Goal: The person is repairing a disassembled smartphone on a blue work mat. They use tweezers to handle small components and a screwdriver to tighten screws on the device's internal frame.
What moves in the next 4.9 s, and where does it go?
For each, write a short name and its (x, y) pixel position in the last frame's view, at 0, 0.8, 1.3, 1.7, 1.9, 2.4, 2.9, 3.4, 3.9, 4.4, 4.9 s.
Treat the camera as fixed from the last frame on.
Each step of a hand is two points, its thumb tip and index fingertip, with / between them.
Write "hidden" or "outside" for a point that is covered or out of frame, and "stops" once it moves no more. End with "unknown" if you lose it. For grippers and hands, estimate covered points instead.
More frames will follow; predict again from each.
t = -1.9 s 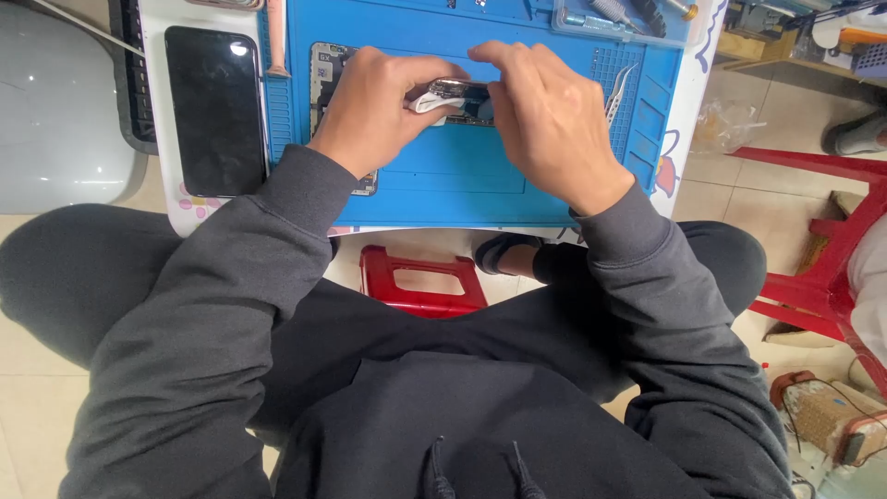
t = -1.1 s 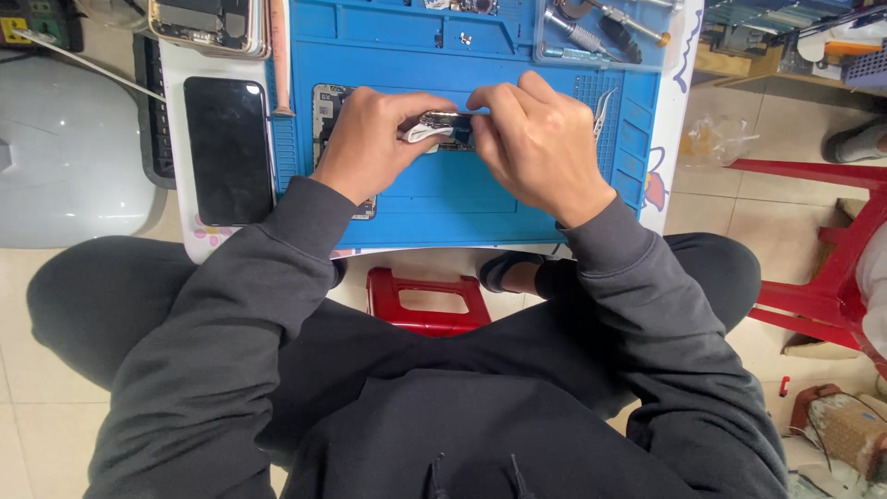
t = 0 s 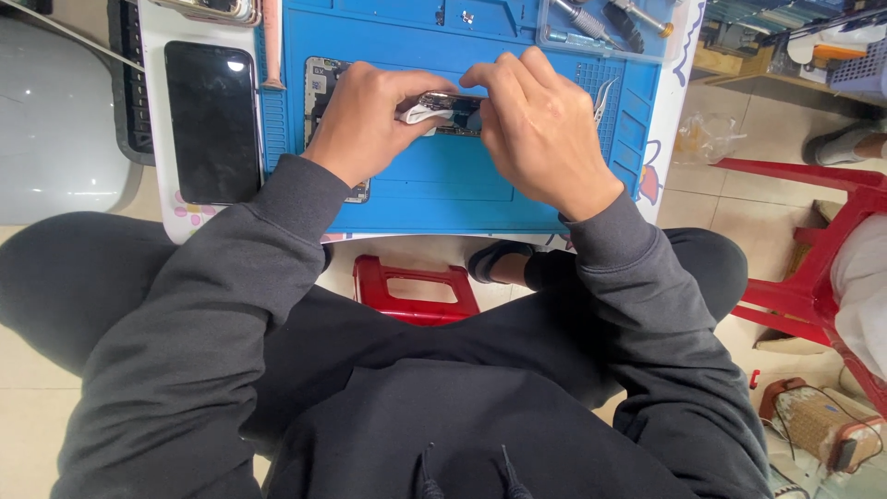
opened smartphone frame: (462, 114) (460, 111) (474, 114) (469, 111) (469, 112) (482, 115) stops
silver precision screwdriver: hidden hidden (516, 114) (499, 127) (500, 126) (596, 66) (626, 7) (627, 18) stops
curved metal tweezers: (604, 98) (604, 98) (604, 98) (604, 98) (604, 98) (604, 98) (604, 98) (604, 98) (635, 146) (582, 155) (547, 135)
right hand: (502, 93)/(476, 81) (504, 98)/(481, 85) (547, 86)/(527, 74) (527, 108)/(509, 105) (528, 107)/(510, 104) (632, 54)/(615, 57) (649, 13)/(645, 5) (638, 95)/(600, 91) (611, 135)/(618, 129) (514, 165)/(527, 158) (506, 137)/(502, 152)

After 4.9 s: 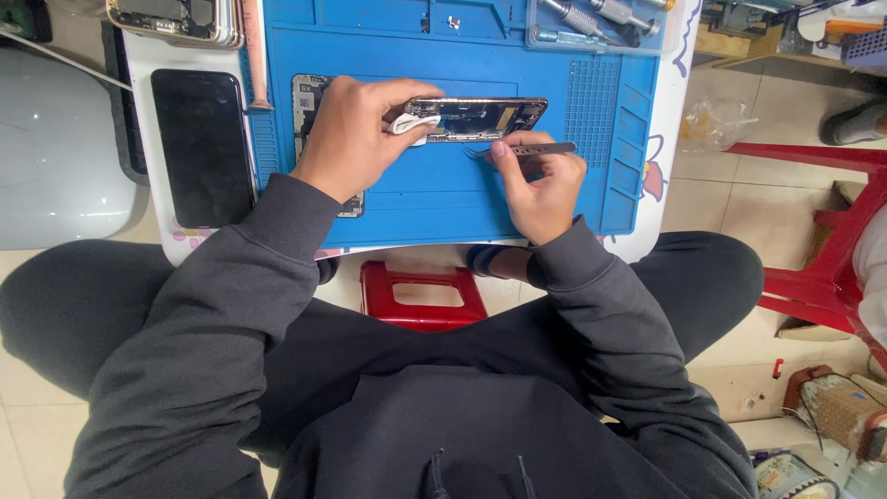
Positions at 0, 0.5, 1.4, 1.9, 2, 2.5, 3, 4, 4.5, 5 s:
silver precision screwdriver: (617, 12) (617, 12) (617, 12) (617, 12) (617, 12) (617, 12) (617, 12) (611, 16) (606, 17) (698, 19)
curved metal tweezers: (527, 150) (525, 145) (637, 107) (630, 110) (629, 111) (644, 115) (592, 157) stops
right hand: (498, 143)/(496, 157) (496, 137)/(492, 152) (610, 90)/(604, 95) (604, 95)/(602, 99) (604, 94)/(602, 99) (616, 95)/(612, 101) (597, 156)/(588, 143) (632, 23)/(634, 16) (628, 26)/(630, 30) outside

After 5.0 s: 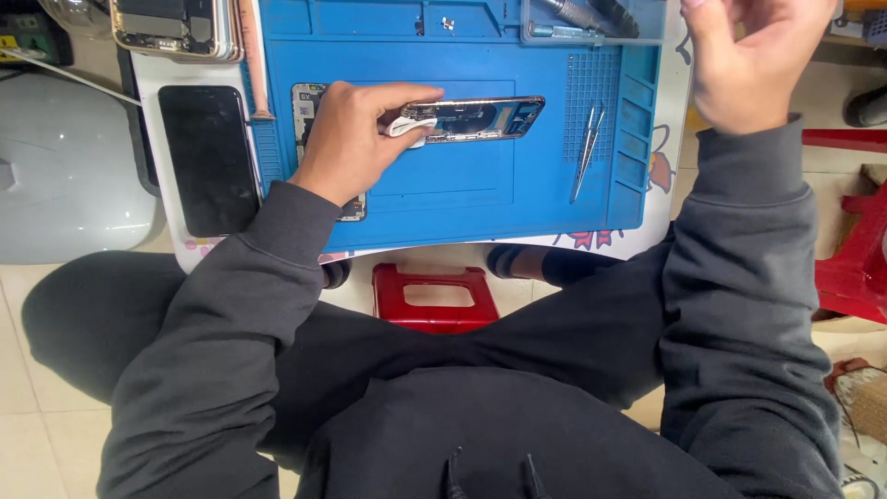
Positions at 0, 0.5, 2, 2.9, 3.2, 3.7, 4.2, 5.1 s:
opened smartphone frame: (470, 121) (466, 120) (460, 120) (447, 120) stops
silver precision screwdriver: (693, 4) (526, 97) (494, 97) hidden hidden hidden hidden hidden
right hand: outside (499, 97)/(514, 99) (477, 94)/(490, 94) (475, 90)/(455, 85) (480, 83)/(469, 80) (488, 96)/(478, 89) (481, 92)/(473, 94) (489, 93)/(476, 90)

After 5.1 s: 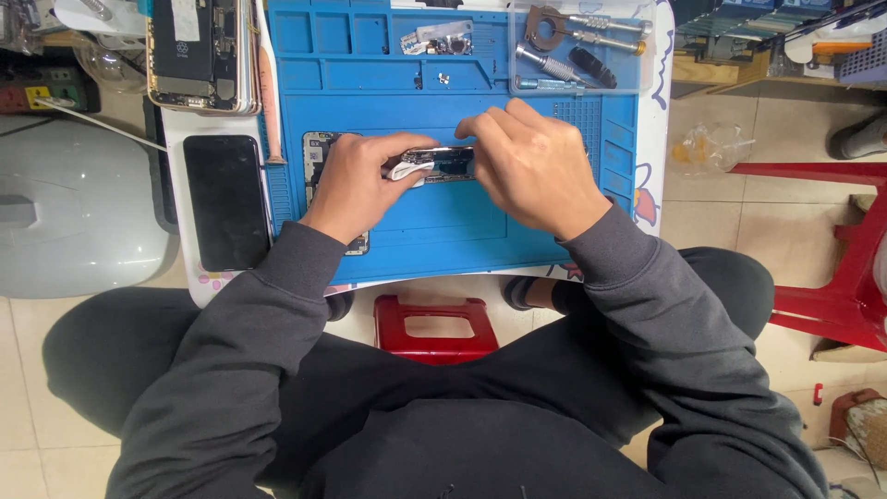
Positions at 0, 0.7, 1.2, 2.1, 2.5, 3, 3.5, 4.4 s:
silver precision screwdriver: hidden hidden (490, 157) (512, 151) (514, 189) (524, 196) (634, 91) (590, 61)
curved metal tweezers: (563, 228) (563, 228) (563, 228) (563, 228) (563, 228) (563, 228) (563, 228) (582, 196)
right hand: (483, 140)/(470, 137) (471, 143)/(477, 134) (469, 156)/(481, 141) (491, 151)/(490, 137) (504, 174)/(511, 180) (524, 179)/(528, 184) (628, 87)/(641, 75) (609, 190)/(589, 177)

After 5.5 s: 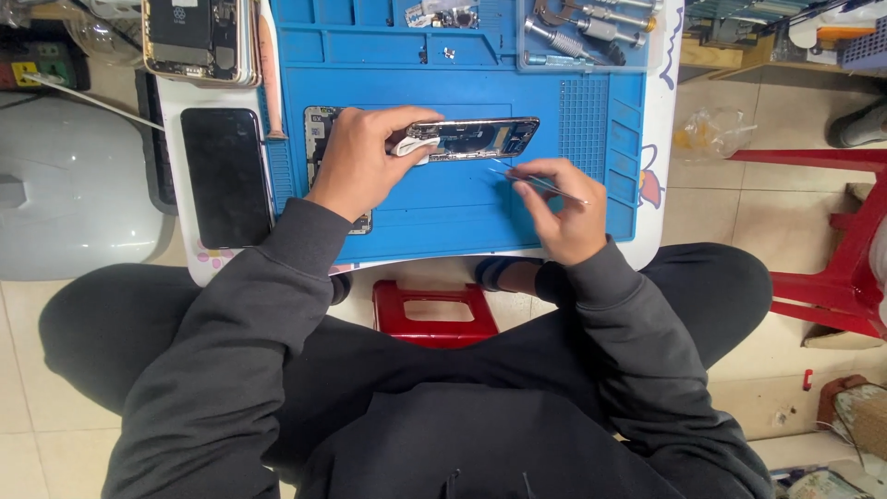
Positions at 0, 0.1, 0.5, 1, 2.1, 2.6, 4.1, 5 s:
curved metal tweezers: (541, 184) (521, 185) (496, 184) (497, 188) (498, 193) (494, 194) (664, 131) (523, 191)
right hand: (514, 180)/(515, 169) (499, 178)/(498, 169) (484, 178)/(483, 172) (483, 177)/(481, 171) (486, 179)/(482, 173) (482, 179)/(481, 173) (650, 122)/(643, 118) (501, 187)/(499, 182)

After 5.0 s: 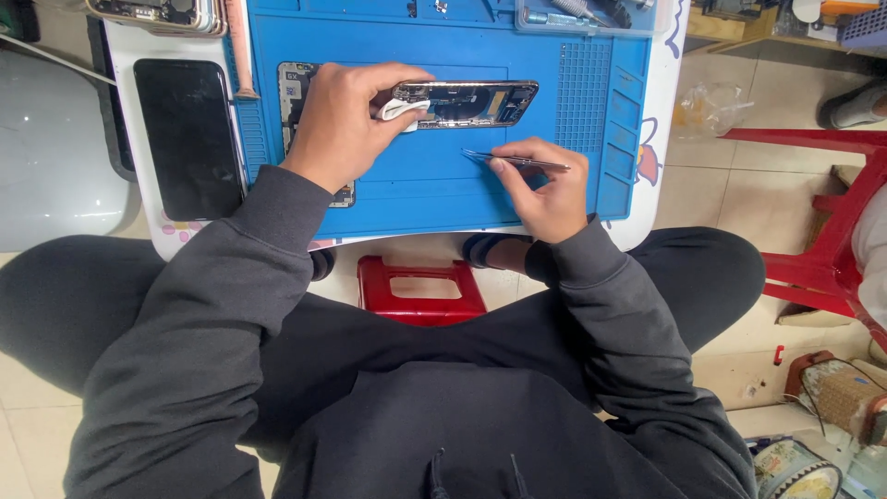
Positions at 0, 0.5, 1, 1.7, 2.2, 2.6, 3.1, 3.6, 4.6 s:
curved metal tweezers: (521, 161) (520, 155) (516, 159) (613, 108) (648, 109) (695, 113) (665, 96) (674, 82) (590, 138)
right hand: (495, 159)/(493, 153) (495, 153)/(491, 149) (493, 156)/(490, 150) (592, 96)/(589, 90) (625, 97)/(625, 90) (671, 106)/(676, 95) (653, 90)/(655, 79) (659, 71)/(661, 59) (596, 134)/(588, 119)

